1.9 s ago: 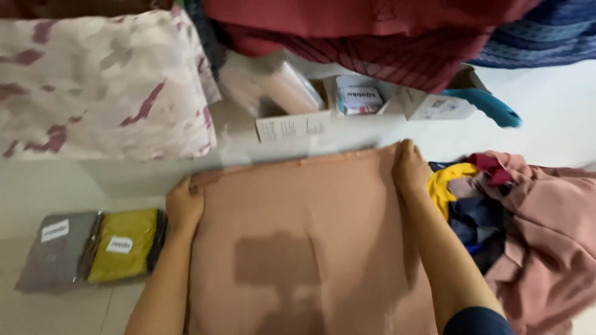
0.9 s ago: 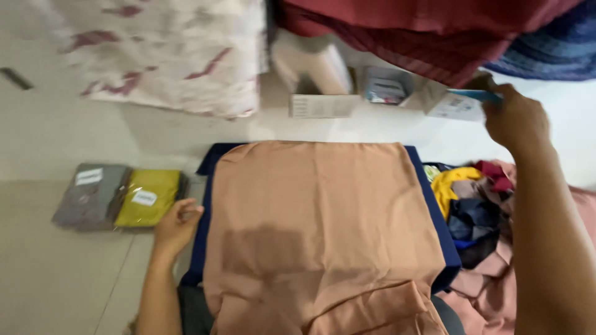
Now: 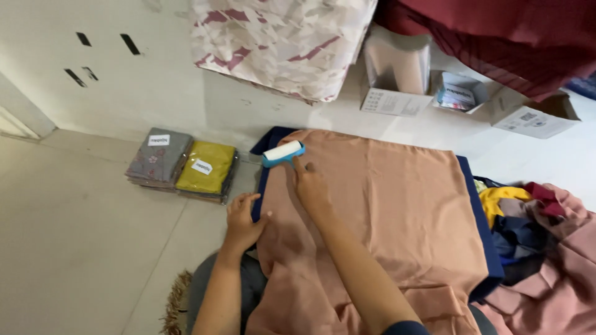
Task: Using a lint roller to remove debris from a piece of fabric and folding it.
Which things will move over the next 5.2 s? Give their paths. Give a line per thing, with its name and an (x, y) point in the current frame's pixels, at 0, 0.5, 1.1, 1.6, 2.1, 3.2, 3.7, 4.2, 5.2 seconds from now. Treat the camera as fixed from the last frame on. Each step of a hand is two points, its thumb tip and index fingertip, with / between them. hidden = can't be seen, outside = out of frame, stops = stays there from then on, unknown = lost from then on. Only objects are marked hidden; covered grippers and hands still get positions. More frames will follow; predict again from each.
peach fabric: (368, 237) (367, 228) (367, 228) (358, 232) (354, 235) (353, 243) (350, 244) (345, 238) (342, 231)
blue lint roller: (289, 158) (351, 248) (319, 147) (386, 231) (365, 157) (411, 178) (449, 221) (443, 173) (459, 160)
left hand: (269, 213)/(259, 196) (274, 205)/(263, 201) (267, 201)/(259, 194) (262, 199)/(256, 191) (258, 207)/(249, 197) (257, 204)/(252, 196) (255, 202)/(250, 196) (253, 202)/(251, 198) (253, 198)/(245, 200)
right hand: (297, 175)/(295, 160) (363, 274)/(365, 246) (323, 166)/(326, 150) (386, 260)/(393, 238) (364, 177)/(369, 161) (411, 200)/(418, 183) (447, 244)/(455, 229) (443, 192)/(446, 178) (460, 172)/(464, 164)

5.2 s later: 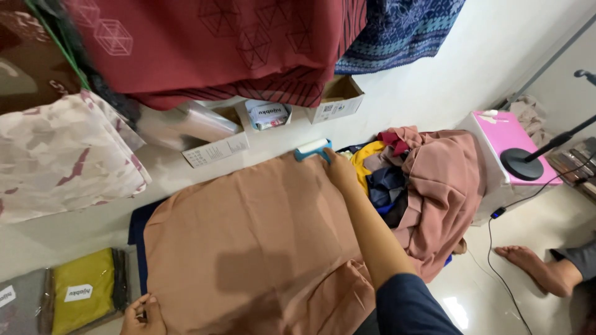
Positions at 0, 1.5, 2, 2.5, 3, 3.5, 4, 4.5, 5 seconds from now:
peach fabric: (261, 261) (268, 237) (277, 271) (284, 271) (281, 270) (278, 267) (268, 234) (266, 239) (266, 239)
blue lint roller: (317, 152) (357, 99) stops
left hand: (152, 291)/(148, 296) (151, 286)/(158, 290) outside outside outside (97, 264)/(105, 267) (134, 203)/(129, 208) (146, 211)/(135, 220) (147, 284)/(146, 295)
right hand: (323, 160)/(325, 149) (367, 124)/(364, 96) (382, 252)/(378, 246) (374, 248)/(376, 249) (387, 248)/(390, 253) (383, 156)/(384, 147) (329, 137)/(333, 136) (324, 145)/(326, 142) (384, 82)/(378, 94)

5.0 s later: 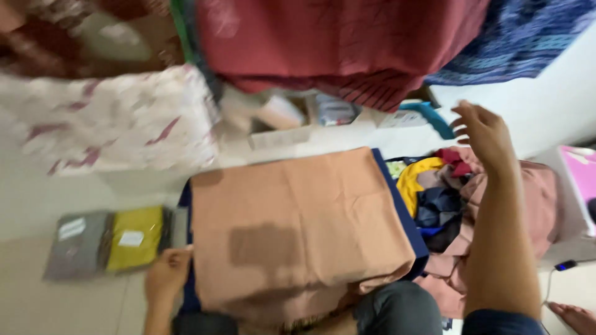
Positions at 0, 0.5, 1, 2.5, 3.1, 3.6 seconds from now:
blue lint roller: (426, 112) (434, 124) (252, 242) (262, 200) (303, 205) (319, 236)
left hand: (189, 249)/(185, 258) (201, 274)/(200, 283) (190, 277)/(185, 272) (195, 276)/(192, 267) (195, 274)/(194, 268) (193, 273)/(189, 267)
right hand: (462, 102)/(452, 112) (445, 159)/(455, 143) (267, 265)/(261, 246) (265, 225)/(266, 203) (305, 230)/(311, 208) (323, 270)/(329, 245)

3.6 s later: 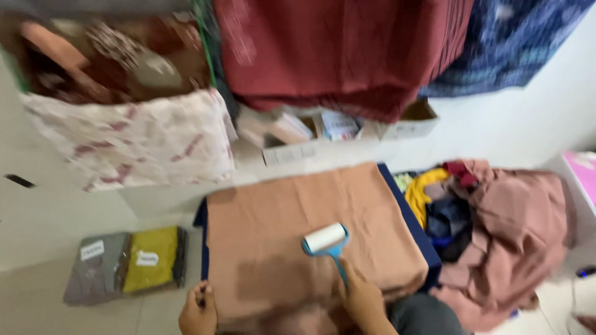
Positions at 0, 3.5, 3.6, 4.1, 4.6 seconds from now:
peach fabric: (307, 242) (305, 248) (308, 254) (305, 254) (311, 251)
blue lint roller: (331, 248) (428, 124) (420, 125) (425, 128) (425, 128)
left hand: (209, 288)/(205, 283) (215, 278)/(212, 279) (206, 288)/(202, 289) (210, 303)/(202, 304) (206, 332)/(203, 317)
right hand: (336, 281)/(341, 256) (425, 143)/(436, 125) (425, 134)/(431, 122) (424, 273)/(427, 279) (420, 280)/(434, 274)

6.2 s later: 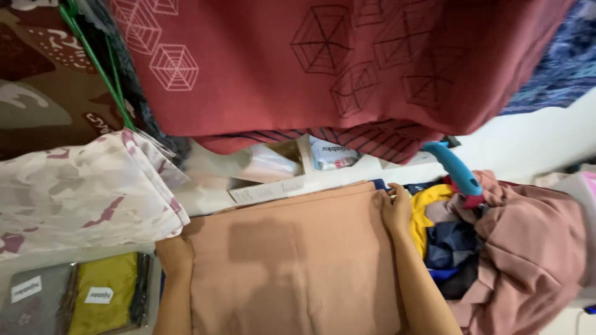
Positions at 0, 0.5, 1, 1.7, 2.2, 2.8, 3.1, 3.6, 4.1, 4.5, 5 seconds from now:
peach fabric: (296, 265) (308, 278) (312, 273) (316, 276) (311, 274) (313, 275) (309, 270) (308, 275) (305, 276) (301, 277) (300, 276)
blue lint roller: (449, 162) (449, 162) (463, 187) (203, 278) outside (239, 230) (312, 325) (306, 241) (354, 313) (361, 264) (361, 258)
left hand: (173, 227)/(159, 223) (161, 306)/(152, 303) (212, 331)/(204, 334) outside/(194, 329) outside/(197, 332) outside/(194, 333) outside/(194, 334) outside stops
right hand: (384, 194)/(389, 184) (476, 150)/(463, 140) (469, 226)/(481, 203) (216, 298)/(213, 273) outside (246, 245)/(246, 225) outside/(327, 334) (314, 261)/(316, 240) outside/(369, 326) (365, 290)/(372, 270) (363, 285)/(370, 263)

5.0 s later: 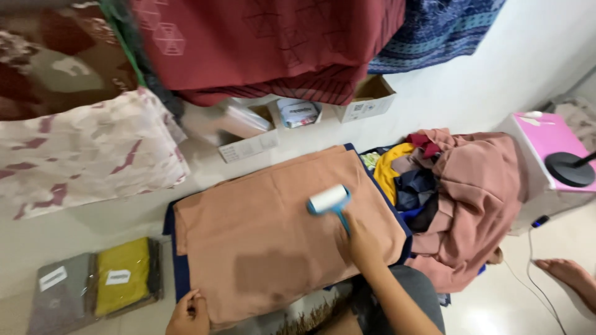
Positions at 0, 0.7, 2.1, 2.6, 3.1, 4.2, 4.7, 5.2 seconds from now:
peach fabric: (287, 233) (284, 234) (287, 231) (283, 231) (287, 235) (285, 230) (283, 217) (288, 223)
blue lint roller: (333, 206) (352, 168) (258, 289) (409, 238) (384, 90) (378, 103) stops
left hand: (197, 296)/(196, 290) (196, 296)/(195, 288) (194, 295)/(187, 288) (194, 296)/(190, 290) (197, 296)/(193, 293) (197, 321)/(187, 301) (187, 279)/(178, 266) (206, 274)/(197, 268)
right hand: (338, 227)/(343, 211) (355, 183)/(361, 169) (275, 286)/(264, 277) (452, 247)/(424, 231) (396, 106)/(398, 88) (397, 253)/(386, 250) (387, 210)/(384, 208) (391, 207)/(391, 205)

